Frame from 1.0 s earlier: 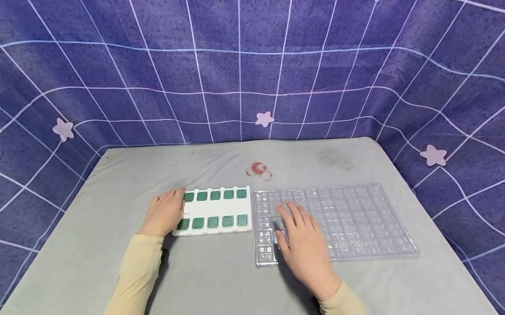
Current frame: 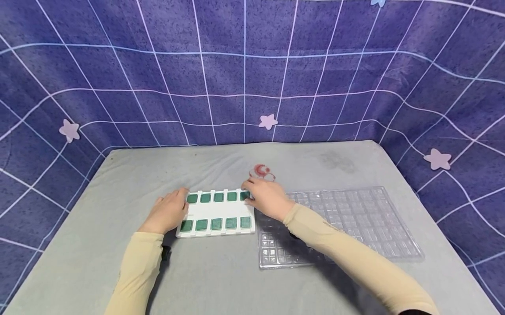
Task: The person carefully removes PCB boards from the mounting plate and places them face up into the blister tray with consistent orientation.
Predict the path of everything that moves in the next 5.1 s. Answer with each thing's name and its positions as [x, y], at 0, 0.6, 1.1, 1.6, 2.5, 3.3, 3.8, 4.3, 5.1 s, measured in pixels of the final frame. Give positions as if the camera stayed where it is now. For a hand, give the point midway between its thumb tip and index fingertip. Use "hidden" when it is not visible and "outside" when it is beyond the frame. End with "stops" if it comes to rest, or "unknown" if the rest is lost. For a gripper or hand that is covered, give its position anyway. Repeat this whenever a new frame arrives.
small green square PCB: [245, 195] [245, 195] [246, 195] [246, 195] [266, 200] stops
right hand: [239, 197] [238, 199] [239, 199] [240, 199] [261, 202] stops

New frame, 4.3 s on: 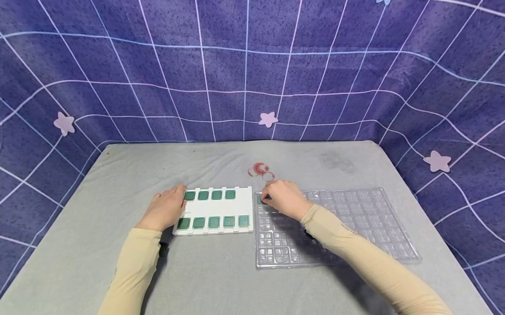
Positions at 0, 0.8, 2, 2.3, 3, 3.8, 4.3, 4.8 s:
right hand: [257, 201] [259, 202] [258, 202] [257, 200] [258, 200] [248, 196] [227, 192] [223, 198]

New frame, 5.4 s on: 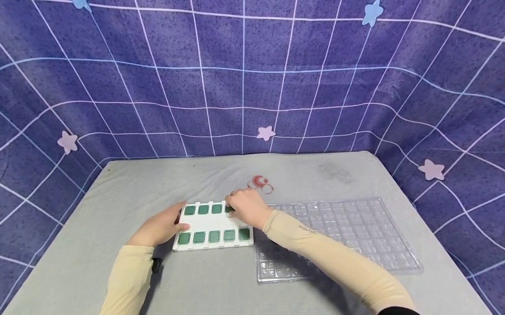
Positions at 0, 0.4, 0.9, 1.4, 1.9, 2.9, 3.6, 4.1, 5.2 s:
small green square PCB: [230, 208] [230, 208] [230, 207] [238, 205] [261, 203] [277, 211] stops
right hand: [224, 211] [224, 211] [224, 211] [233, 209] [255, 206] [270, 214] stops

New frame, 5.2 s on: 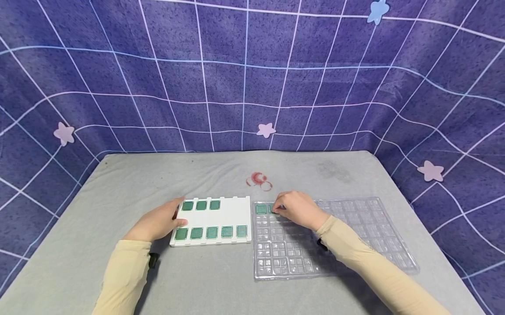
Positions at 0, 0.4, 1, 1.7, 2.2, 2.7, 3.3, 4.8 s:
small green square PCB: [241, 231] [241, 231] [241, 231] [241, 231] [241, 232] [241, 232] [241, 231] [256, 225]
right hand: [268, 212] [267, 212] [267, 212] [244, 224] [239, 238] [238, 234] [238, 234] [251, 227]

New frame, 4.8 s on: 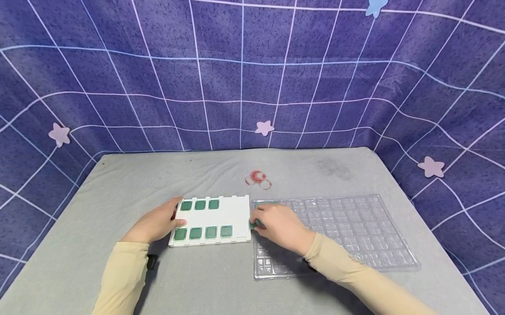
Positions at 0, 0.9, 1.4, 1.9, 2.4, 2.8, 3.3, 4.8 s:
small green square PCB: [256, 224] [288, 207] stops
right hand: [250, 226] [281, 210] stops

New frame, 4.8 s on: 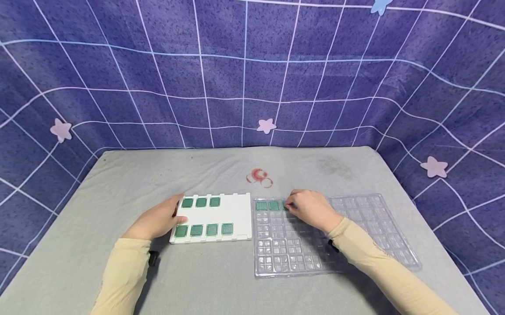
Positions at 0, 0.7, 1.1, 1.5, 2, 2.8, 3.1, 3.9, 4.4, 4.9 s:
right hand: [281, 207] [281, 207] [273, 205] [261, 204] [236, 213] [221, 233] stops

